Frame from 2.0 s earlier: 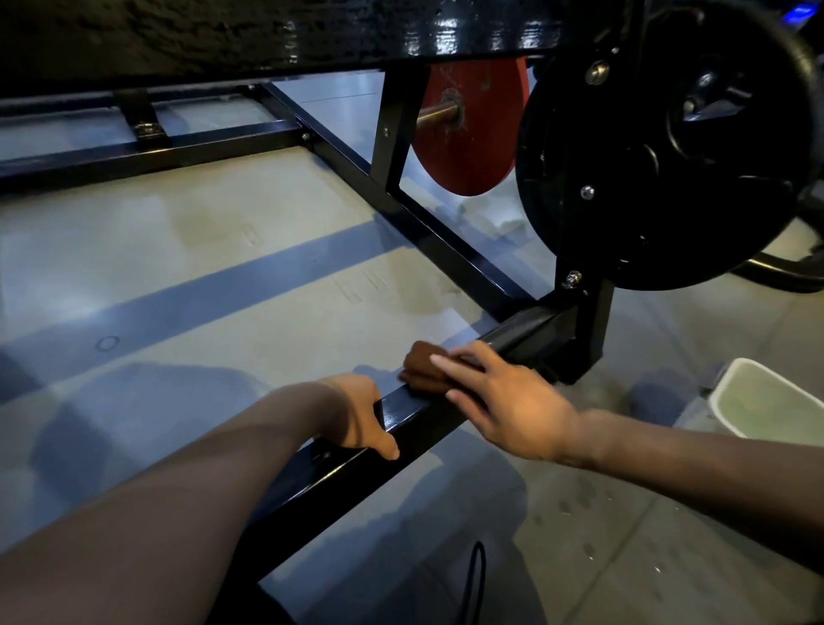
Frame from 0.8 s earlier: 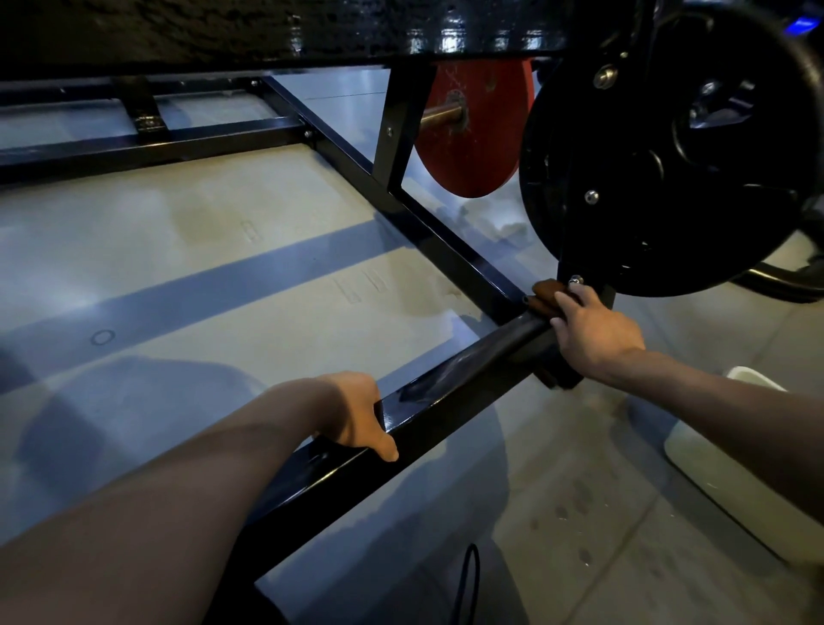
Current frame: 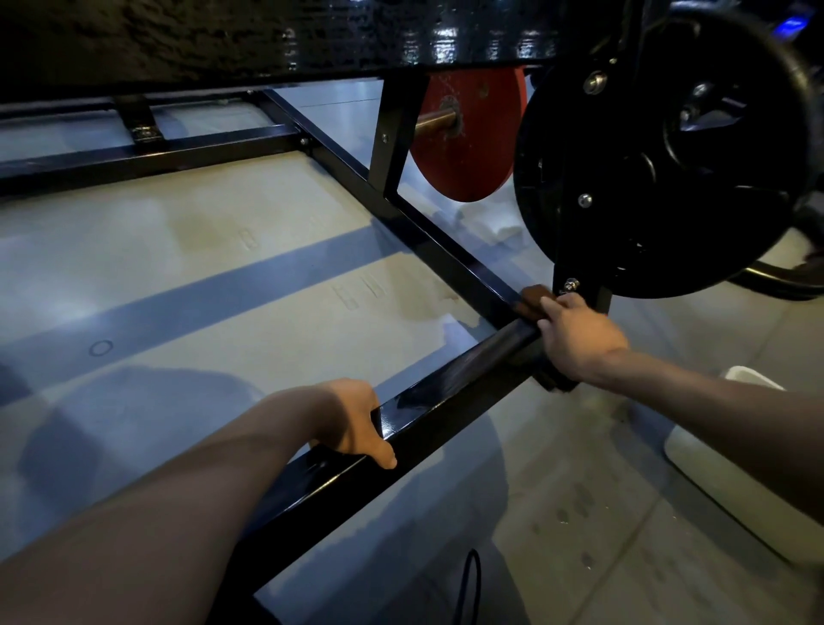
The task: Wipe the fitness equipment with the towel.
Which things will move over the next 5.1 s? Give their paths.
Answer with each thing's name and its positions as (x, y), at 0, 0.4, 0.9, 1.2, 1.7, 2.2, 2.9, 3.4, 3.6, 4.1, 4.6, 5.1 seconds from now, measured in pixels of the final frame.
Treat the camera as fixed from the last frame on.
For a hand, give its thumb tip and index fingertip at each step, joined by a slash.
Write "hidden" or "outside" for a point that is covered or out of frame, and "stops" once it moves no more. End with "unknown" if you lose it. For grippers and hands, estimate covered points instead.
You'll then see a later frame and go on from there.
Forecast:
brown folded towel: (533, 304) (445, 380) (472, 340) (428, 386) (423, 364) (548, 297) (538, 304) (418, 380) (425, 395) (437, 393) (418, 379) (425, 360)
left hand: (398, 465)/(369, 440) (399, 465)/(369, 435) (397, 463)/(367, 437) (399, 461)/(369, 431) (398, 461)/(362, 435) (399, 461)/(365, 425) (398, 460)/(368, 423) (398, 460)/(363, 429) (403, 448)/(356, 422) (385, 395)/(395, 370) (398, 404)/(380, 354) (388, 455)/(337, 437)
right hand: (543, 318)/(546, 302) (487, 397)/(457, 361) (488, 364)/(479, 333) (470, 404)/(440, 371) (441, 391)/(434, 365) (566, 314)/(563, 291) (560, 319)/(551, 294) (439, 398)/(428, 369) (429, 374)/(409, 379) (414, 360)/(396, 394) (450, 401)/(427, 354) (437, 388)/(443, 362)

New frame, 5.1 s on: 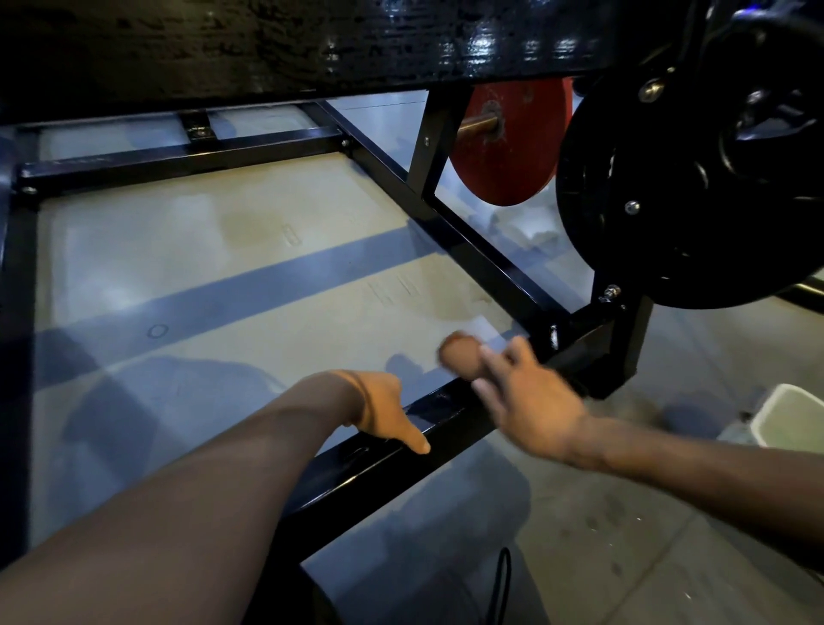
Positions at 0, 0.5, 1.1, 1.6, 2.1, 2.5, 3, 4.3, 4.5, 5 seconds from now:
brown folded towel: (465, 357) (562, 312) (475, 361) (528, 325) (602, 299) (435, 383) (578, 302) (551, 316) (489, 351) (590, 300)
left hand: (428, 445)/(379, 425) (429, 438)/(372, 419) (437, 437)/(392, 424) (439, 437)/(395, 421) (441, 435)/(401, 410) (437, 437)/(405, 421) (440, 429)/(399, 414) (454, 396)/(399, 411) (450, 436)/(415, 413) (450, 426)/(425, 397)
right hand: (476, 384)/(482, 360) (579, 330)/(584, 310) (507, 384)/(492, 350) (542, 349)/(540, 324) (625, 318)/(634, 293) (466, 400)/(449, 366) (586, 322)/(590, 310) (568, 329)/(559, 304) (509, 384)/(492, 345) (613, 330)/(604, 293)

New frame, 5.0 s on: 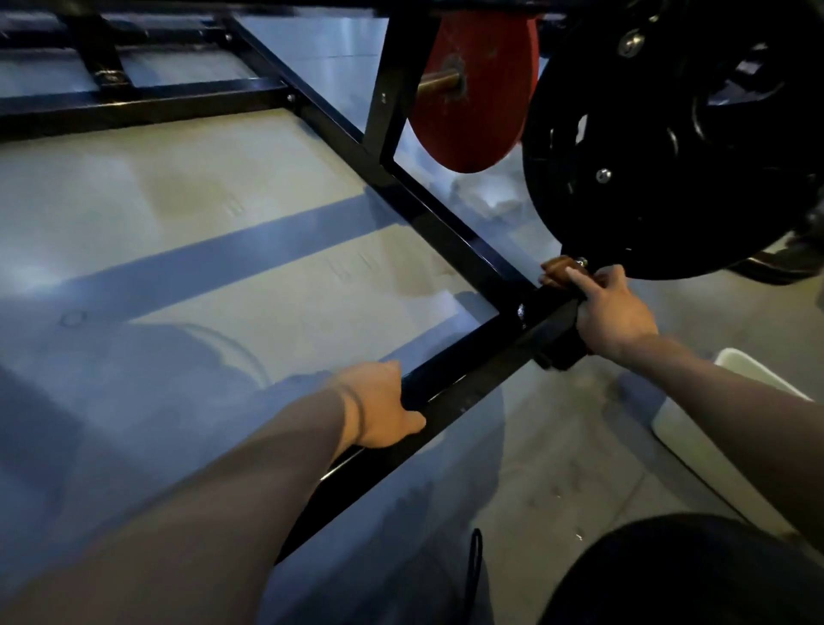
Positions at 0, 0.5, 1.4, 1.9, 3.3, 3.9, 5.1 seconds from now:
brown folded towel: (559, 273) (564, 272) (563, 273) (550, 285) (369, 405) (397, 389) (401, 381)
left hand: (421, 414)/(393, 383) (483, 370)/(444, 363) (482, 369)/(442, 366) (480, 372)/(441, 365) (209, 600)/(175, 549) (207, 600)/(169, 553) (218, 596)/(167, 561)
right hand: (581, 304)/(573, 266) (587, 303)/(576, 262) (588, 304)/(571, 263) (571, 317)/(562, 277) (387, 452)/(375, 391) (409, 436)/(397, 381) (427, 422)/(407, 375)

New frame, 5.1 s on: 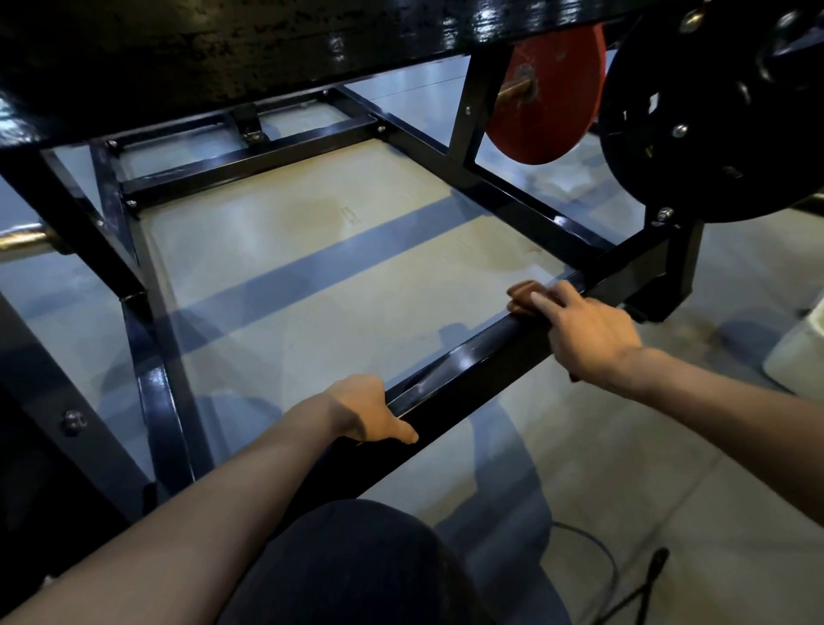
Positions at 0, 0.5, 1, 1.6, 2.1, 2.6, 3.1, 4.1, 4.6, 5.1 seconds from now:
brown folded towel: (527, 299) (437, 353) (413, 367) (463, 332) (490, 317) (427, 363) (425, 356) (433, 353) (553, 322) (523, 301)
left hand: (420, 436)/(380, 421) (418, 433)/(384, 416) (417, 432)/(386, 416) (420, 441)/(385, 418) (382, 464)/(356, 439) (381, 459)/(361, 437) (412, 426)/(387, 407) (422, 428)/(379, 419) stops
right hand: (551, 326)/(530, 295) (476, 386)/(444, 350) (442, 409)/(415, 364) (479, 366)/(459, 330) (505, 343)/(494, 312) (476, 402)/(439, 360) (446, 408)/(422, 361) (480, 387)/(440, 347) (561, 308)/(545, 323) (531, 295)/(536, 299)

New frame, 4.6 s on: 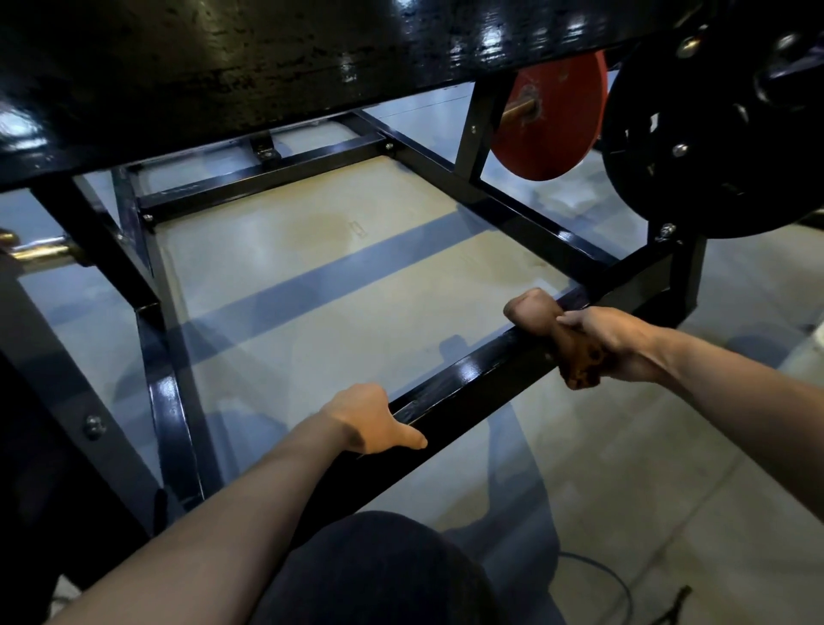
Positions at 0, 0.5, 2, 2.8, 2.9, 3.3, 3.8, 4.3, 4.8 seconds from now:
brown folded towel: (556, 335) (526, 315) (440, 356) (492, 332) (475, 354) (625, 249) (593, 269) (445, 353) (310, 448)
left hand: (427, 441)/(383, 428) (427, 440)/(382, 428) (424, 440)/(390, 414) (454, 412)/(432, 393) (457, 414)/(430, 396) (466, 405)/(429, 394) (472, 402)/(438, 387) (338, 388)/(325, 445) (264, 458)/(264, 473)
right hand: (564, 322)/(549, 336) (534, 308)/(539, 313) (461, 396)/(437, 372) (524, 366)/(503, 339) (525, 378)/(491, 354) (637, 277)/(622, 261) (617, 289)/(603, 274) (487, 369)/(458, 352) (341, 495)/(322, 445)

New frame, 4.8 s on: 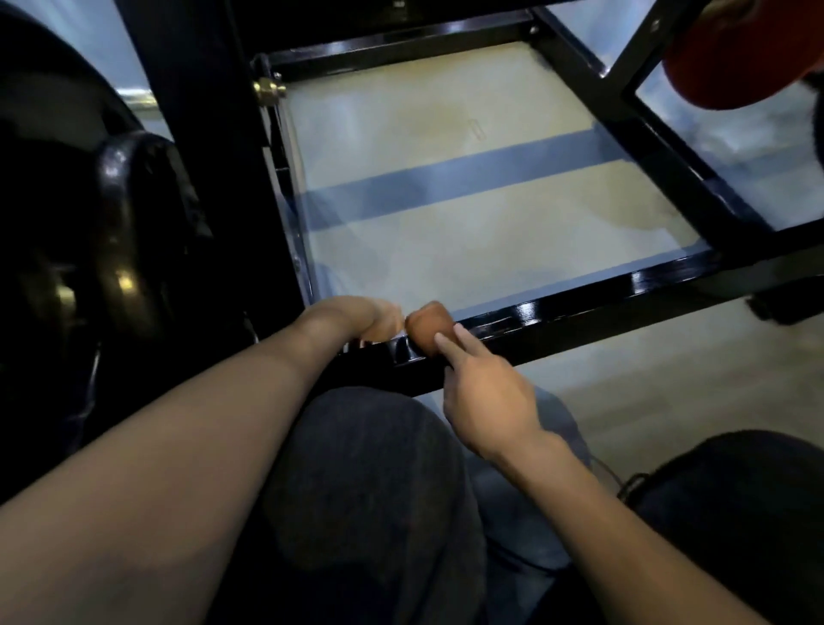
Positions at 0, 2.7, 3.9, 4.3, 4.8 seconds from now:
brown folded towel: (430, 327) (370, 341) (483, 306) (428, 328) (714, 182)
left hand: (386, 325)/(379, 337) (377, 267)/(374, 277) (370, 277)/(374, 277) (373, 275)/(378, 280) (583, 157)/(575, 170)
right hand: (450, 370)/(439, 328) (383, 384)/(373, 332) (498, 333)/(493, 315) (458, 341)/(444, 325) (733, 179)/(696, 190)

